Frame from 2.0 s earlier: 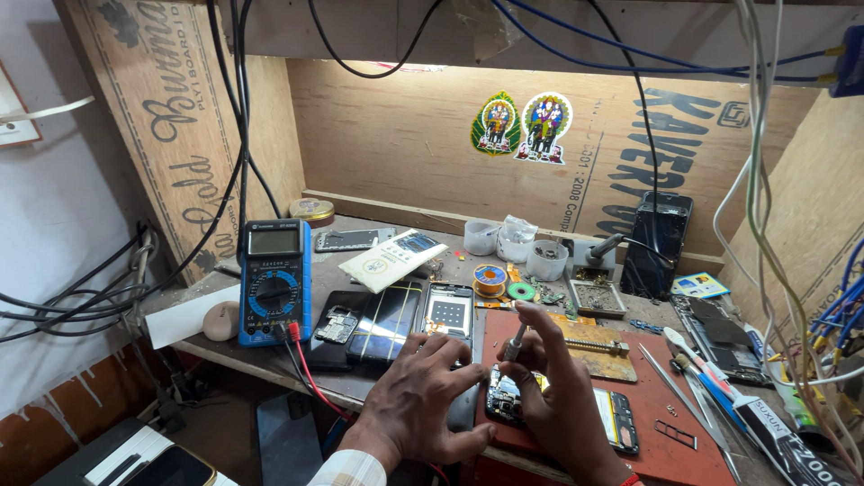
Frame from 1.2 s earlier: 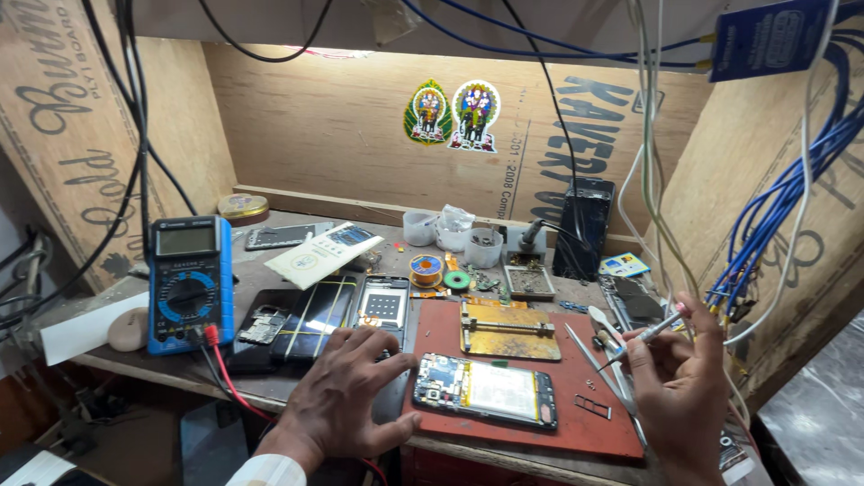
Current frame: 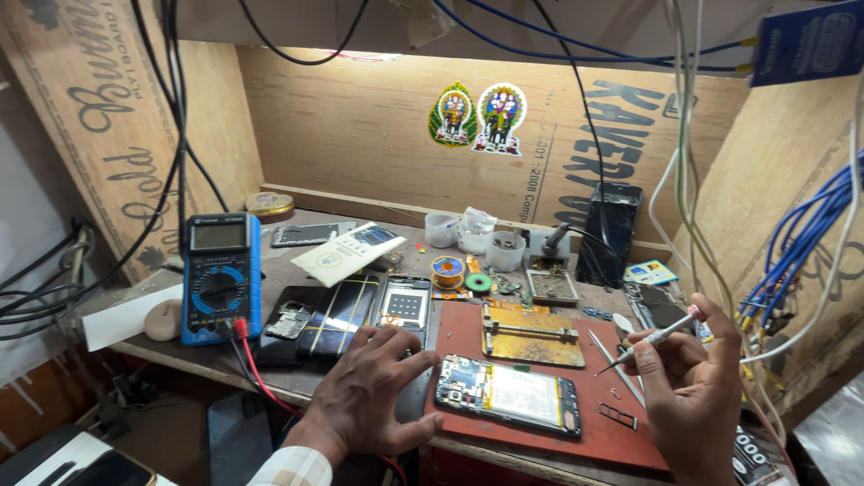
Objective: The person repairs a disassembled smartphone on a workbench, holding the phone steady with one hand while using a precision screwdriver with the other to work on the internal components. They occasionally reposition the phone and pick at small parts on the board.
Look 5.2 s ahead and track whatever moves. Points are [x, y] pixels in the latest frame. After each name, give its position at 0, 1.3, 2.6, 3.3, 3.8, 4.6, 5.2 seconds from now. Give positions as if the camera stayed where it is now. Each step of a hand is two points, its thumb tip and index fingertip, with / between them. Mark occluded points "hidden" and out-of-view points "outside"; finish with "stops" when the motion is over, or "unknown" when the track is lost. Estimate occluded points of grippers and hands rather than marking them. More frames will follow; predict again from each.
silver precision screwdriver with pink cap: [652, 340] [498, 343] [495, 346] [481, 347] [469, 350] [466, 355] [468, 359]
right hand: [641, 348]/[691, 299] [487, 356]/[519, 297] [485, 357]/[515, 296] [468, 369]/[493, 300] [463, 374]/[472, 308] [460, 382]/[469, 314] [465, 386]/[481, 317]

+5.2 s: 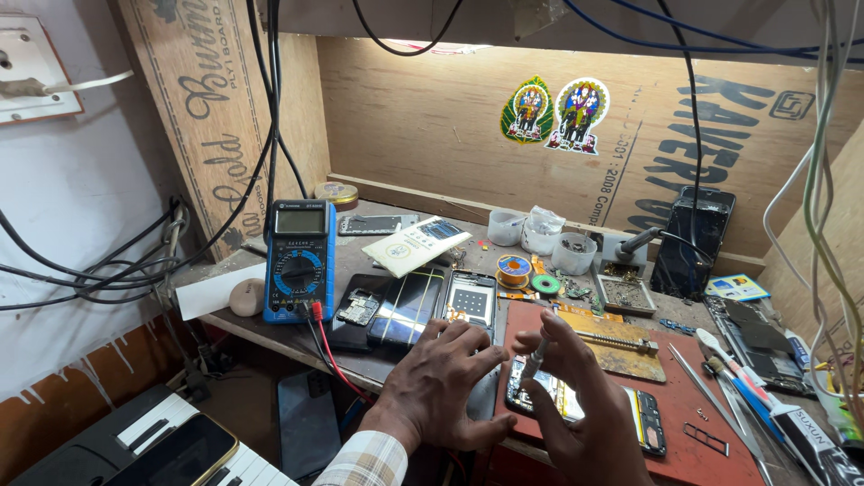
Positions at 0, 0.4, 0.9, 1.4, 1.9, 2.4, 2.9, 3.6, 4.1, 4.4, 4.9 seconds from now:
silver precision screwdriver with pink cap: [533, 360] [526, 362] [541, 357] [538, 358] [535, 356] [539, 358] [533, 359] [691, 360] [776, 379] [759, 381] [759, 381]
left hand: [509, 424]/[502, 356] [509, 423]/[500, 357] [509, 425]/[501, 359] [510, 424]/[505, 358] [512, 425]/[500, 359] [512, 425]/[504, 360] [509, 424]/[502, 359] [510, 431]/[499, 352] [506, 423]/[492, 347] [507, 421]/[496, 343] [507, 420]/[494, 331]
right hand: [528, 388]/[550, 319] [527, 380]/[538, 316] [527, 378]/[556, 312] [533, 383]/[551, 316] [524, 383]/[546, 314] [525, 382]/[549, 318] [526, 380]/[540, 316] [666, 374]/[740, 326] [758, 384]/[832, 347] [753, 381]/[820, 344] [753, 381]/[818, 343]

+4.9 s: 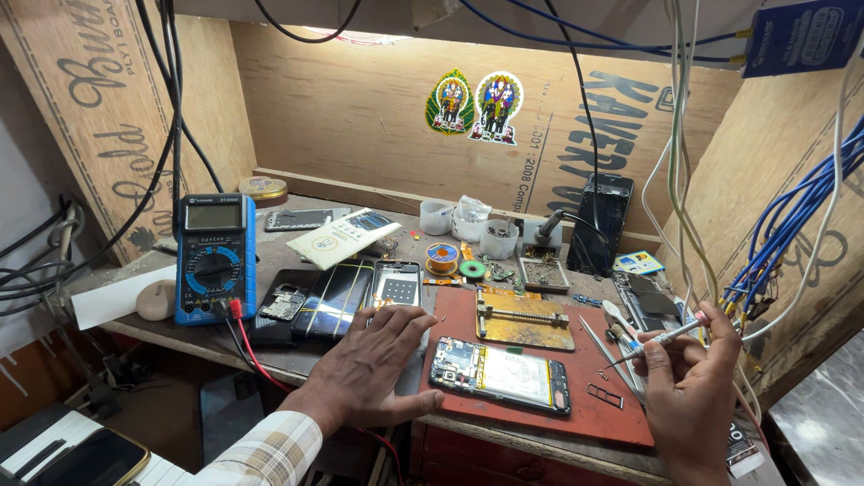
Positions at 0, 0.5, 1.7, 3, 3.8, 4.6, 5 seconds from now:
silver precision screwdriver with pink cap: [657, 343] [655, 343] [655, 343] [653, 341] [657, 345] [516, 334] [513, 338]
right hand: [653, 343]/[701, 306] [648, 344]/[695, 308] [652, 344]/[701, 306] [647, 344]/[694, 305] [652, 351]/[708, 313] [508, 345]/[543, 294] [507, 346]/[541, 297]

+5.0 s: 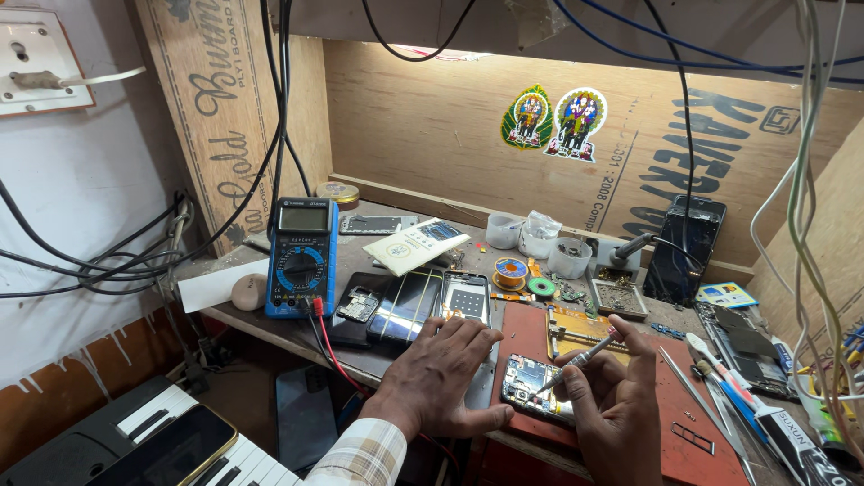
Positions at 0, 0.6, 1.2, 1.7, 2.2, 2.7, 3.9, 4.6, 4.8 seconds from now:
silver precision screwdriver with pink cap: [579, 360] [578, 360] [579, 363] [583, 365] [581, 368] [623, 360] [538, 387] [549, 386] [549, 388]
left hand: [507, 418]/[490, 336] [508, 420]/[493, 336] [507, 419]/[492, 336] [507, 420]/[492, 336] [507, 420]/[492, 336] [506, 425]/[513, 356] [504, 435]/[516, 391] [504, 440]/[502, 355] [505, 440]/[503, 355]
right hand: [573, 368]/[613, 321] [573, 368]/[612, 322] [574, 370]/[616, 325] [579, 372]/[620, 326] [578, 375]/[619, 328] [614, 366]/[635, 323] [532, 405]/[542, 395] [532, 399]/[544, 385] [527, 400]/[540, 384]

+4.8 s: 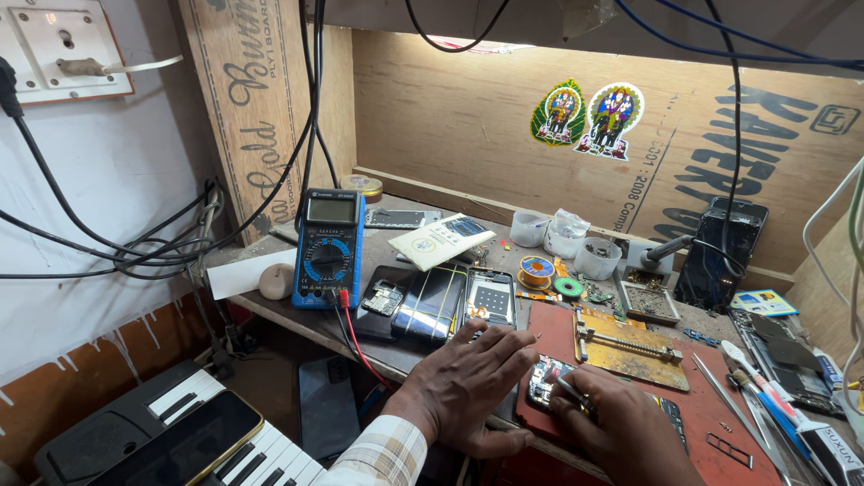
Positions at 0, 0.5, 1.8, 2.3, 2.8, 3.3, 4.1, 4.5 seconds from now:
silver precision screwdriver with pink cap: [571, 390] [571, 390] [575, 393] [596, 371] [588, 354] [584, 359] stops
right hand: [549, 402]/[562, 386] [551, 404]/[564, 390] [554, 408]/[562, 393] [600, 382]/[583, 354] [595, 345]/[616, 299] [587, 362]/[607, 318] [578, 362]/[603, 316] [566, 374]/[593, 319]

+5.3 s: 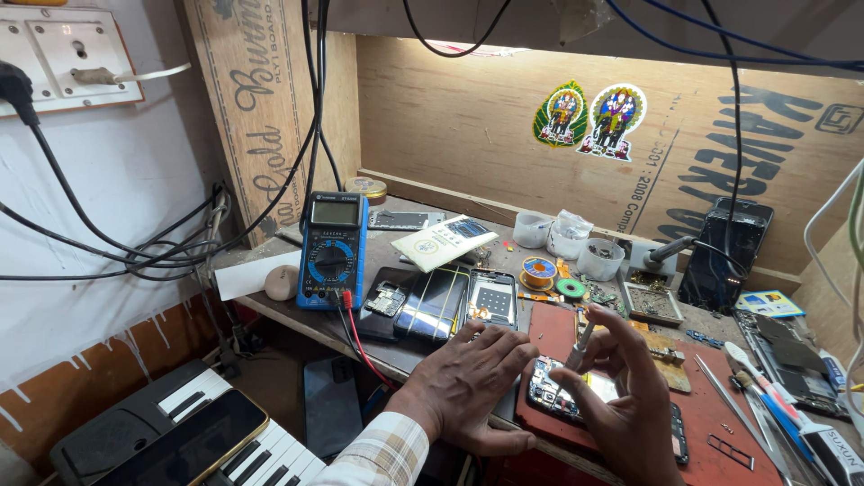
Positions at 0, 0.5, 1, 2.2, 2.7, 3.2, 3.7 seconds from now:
silver precision screwdriver with pink cap: [578, 352] [572, 354] [572, 356] [573, 358] [577, 355] [769, 364] [790, 390]
right hand: [558, 374]/[592, 311] [555, 376]/[585, 311] [555, 378]/[586, 316] [555, 377]/[587, 316] [552, 375]/[589, 311] [758, 375]/[836, 338] [780, 390]/[848, 355]

